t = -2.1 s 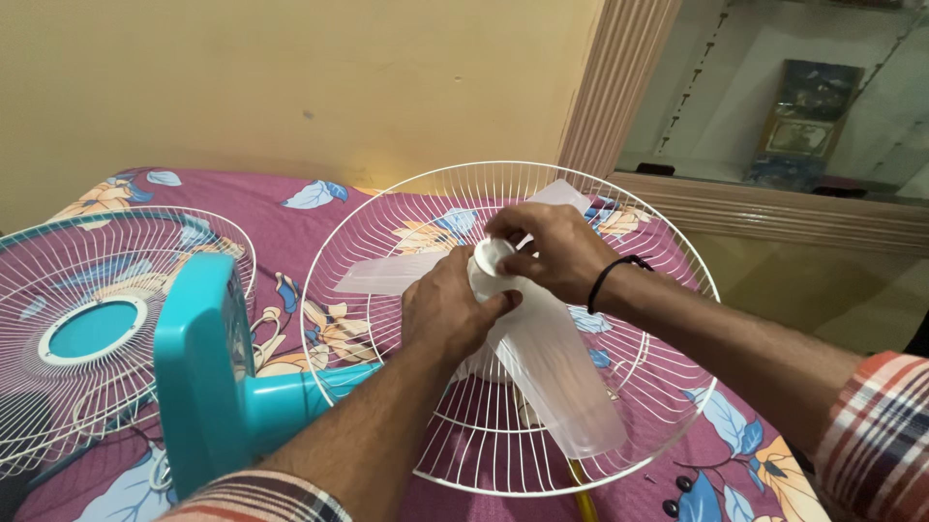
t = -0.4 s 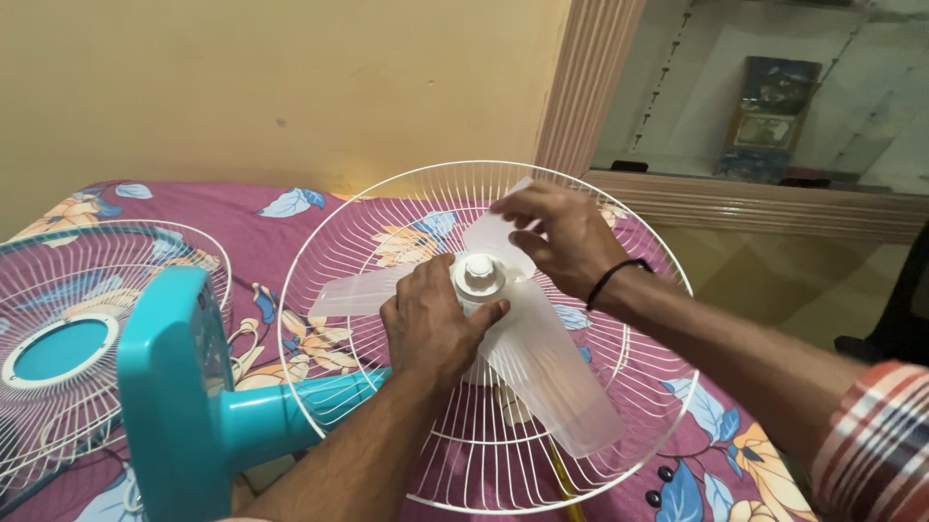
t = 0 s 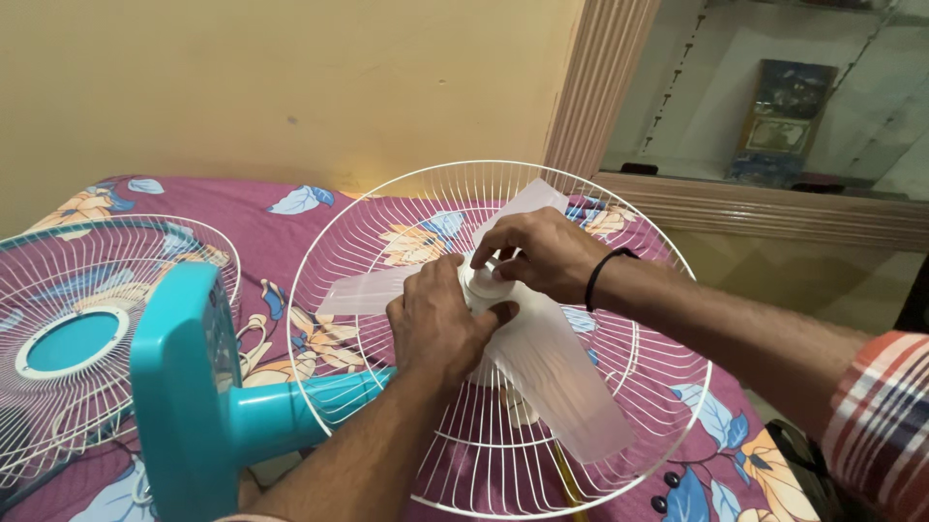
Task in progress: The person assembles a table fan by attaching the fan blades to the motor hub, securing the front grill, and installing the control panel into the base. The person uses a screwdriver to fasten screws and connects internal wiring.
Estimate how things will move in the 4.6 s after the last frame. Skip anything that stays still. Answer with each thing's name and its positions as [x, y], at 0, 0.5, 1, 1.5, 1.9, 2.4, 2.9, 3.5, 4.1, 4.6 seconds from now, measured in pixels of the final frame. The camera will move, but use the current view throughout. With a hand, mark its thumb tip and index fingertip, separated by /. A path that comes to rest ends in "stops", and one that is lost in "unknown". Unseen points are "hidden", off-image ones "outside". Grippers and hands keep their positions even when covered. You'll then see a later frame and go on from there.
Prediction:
left hand: [517, 312]/[456, 258] [511, 310]/[453, 256] [515, 311]/[455, 258] [497, 314]/[456, 255] [507, 314]/[456, 258] [513, 312]/[455, 258] [507, 311]/[452, 258] [500, 315]/[450, 261] [514, 313]/[454, 259] [507, 312]/[452, 255]
right hand: [499, 274]/[481, 265] [477, 273]/[510, 265] [499, 273]/[498, 242] [473, 279]/[506, 263] [464, 276]/[514, 264] [480, 280]/[493, 235] [483, 285]/[497, 258] [465, 283]/[513, 269] [487, 281]/[467, 265] [468, 275]/[509, 261]

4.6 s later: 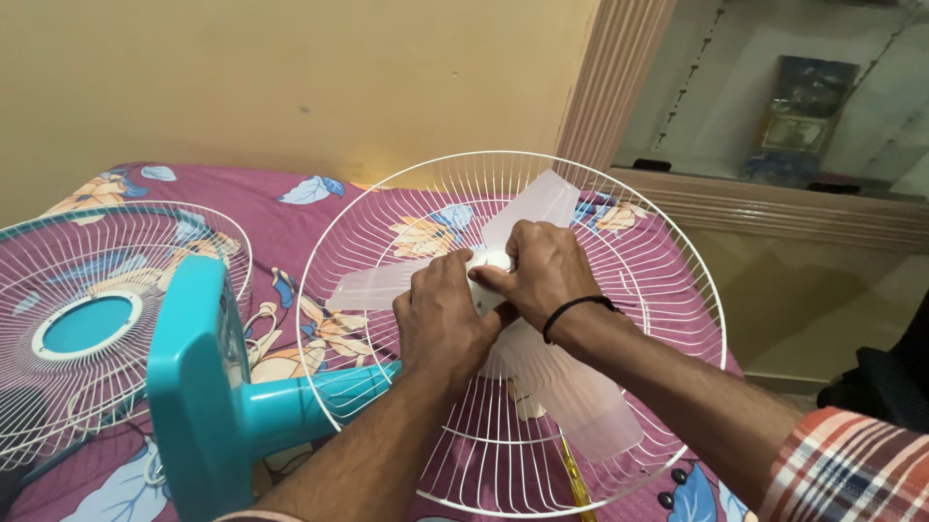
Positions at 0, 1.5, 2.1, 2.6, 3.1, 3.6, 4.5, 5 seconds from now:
translucent three-blade fan propeller: [493, 294] [500, 298] [498, 300] [495, 298] [500, 302] [495, 299] [506, 293] [513, 294]
left hand: [516, 311]/[462, 253] [520, 315]/[466, 258] [522, 316]/[467, 261] [518, 313]/[464, 259] [524, 317]/[466, 257] [519, 315]/[464, 261] [529, 310]/[488, 240] [518, 279]/[487, 260]
right hand: [478, 274]/[519, 260] [508, 292]/[482, 273] [507, 291]/[477, 267] [487, 280]/[494, 255] [508, 287]/[471, 275] [484, 275]/[508, 262] [586, 270]/[606, 262] [560, 335]/[573, 314]

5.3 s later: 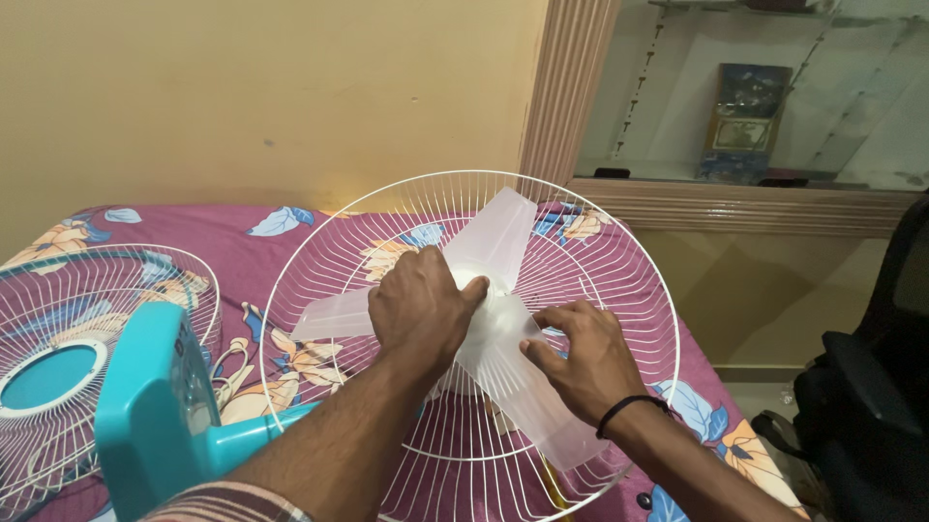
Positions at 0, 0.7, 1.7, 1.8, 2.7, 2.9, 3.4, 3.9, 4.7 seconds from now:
white blade locking cap: [467, 283] [468, 293] [474, 297] [475, 299] [473, 293] [470, 293] [477, 299] [476, 289] [474, 305]
left hand: [488, 283]/[437, 277] [469, 296]/[471, 278] [466, 284]/[511, 278] [458, 284]/[488, 297] [479, 278]/[439, 291] [466, 281]/[483, 256] [462, 295]/[479, 298] [494, 276]/[458, 294] [442, 280]/[513, 265]
right hand: [527, 348]/[540, 329] [529, 347]/[542, 323] [536, 349]/[549, 328] [535, 348]/[550, 328] [535, 347]/[547, 328] [535, 346]/[548, 325] [536, 347]/[548, 327] [539, 346]/[547, 328] [545, 341]/[553, 325]

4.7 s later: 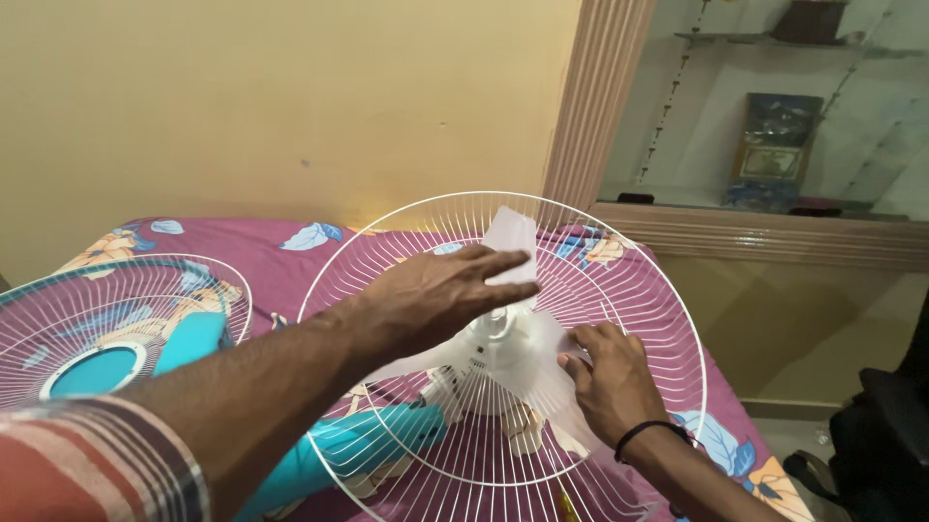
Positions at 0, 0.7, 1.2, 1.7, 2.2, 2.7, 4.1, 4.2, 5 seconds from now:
translucent three-blade fan propeller: [499, 335] [505, 332] [500, 332] [505, 334] [508, 330] [509, 326] [516, 328] [518, 328] [510, 331]
left hand: [465, 294]/[535, 282] [514, 312]/[480, 309] [500, 298]/[463, 276] [485, 313]/[507, 318] [520, 304]/[495, 307] [486, 312]/[498, 297] [496, 309]/[497, 297] [502, 300]/[489, 298] [499, 318]/[502, 293]

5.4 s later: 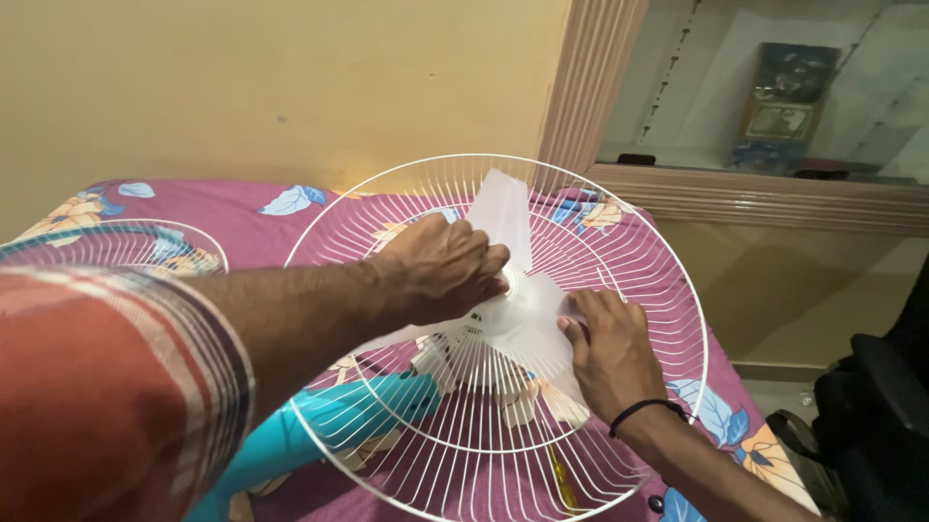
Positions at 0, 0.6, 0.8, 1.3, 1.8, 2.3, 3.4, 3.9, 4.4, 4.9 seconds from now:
left hand: [507, 288]/[474, 264] [496, 258]/[460, 270] [499, 306]/[449, 270] [478, 296]/[488, 264] [494, 292]/[444, 295] [510, 273]/[474, 283] [517, 287]/[454, 290] [519, 271]/[469, 287] [499, 308]/[491, 266] [505, 299]/[469, 276]
right hand: [562, 321]/[571, 299] [558, 322]/[565, 306] [561, 323]/[565, 303] [560, 319]/[566, 303] [559, 321]/[570, 315] stops

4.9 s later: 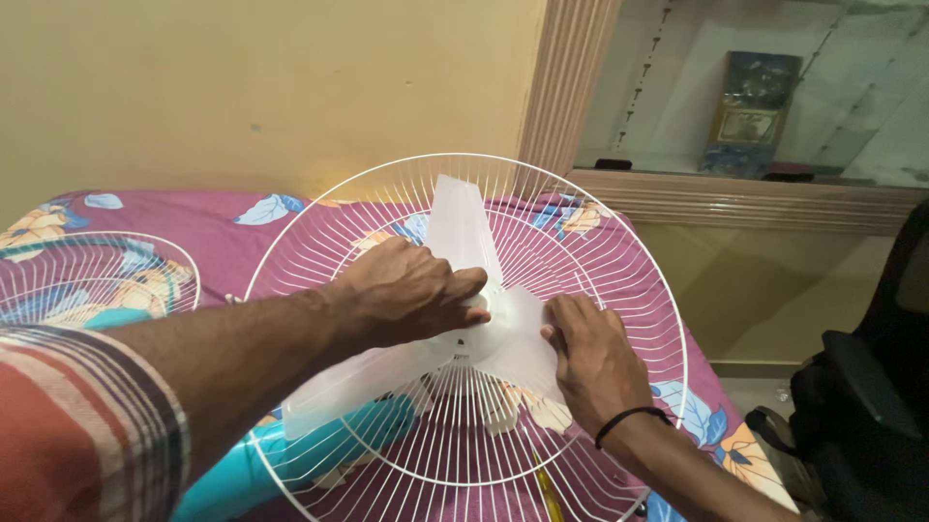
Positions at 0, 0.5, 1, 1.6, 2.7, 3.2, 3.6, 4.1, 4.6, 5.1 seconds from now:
left hand: [486, 317]/[449, 293] [473, 298]/[451, 308] [471, 314]/[461, 276] [489, 303]/[441, 287] [491, 297]/[434, 312] [490, 312]/[435, 294] [485, 297]/[418, 314] [435, 329]/[456, 299] [486, 294]/[443, 315] [358, 302]/[298, 290]
right hand: [542, 327]/[554, 329] [539, 329]/[550, 324] [545, 324]/[555, 325] [543, 326]/[553, 322] [541, 331]/[549, 330] [542, 337]/[550, 333] [539, 331]/[551, 331] [537, 331]/[549, 331] [541, 338]/[549, 330] [550, 357]/[559, 353]

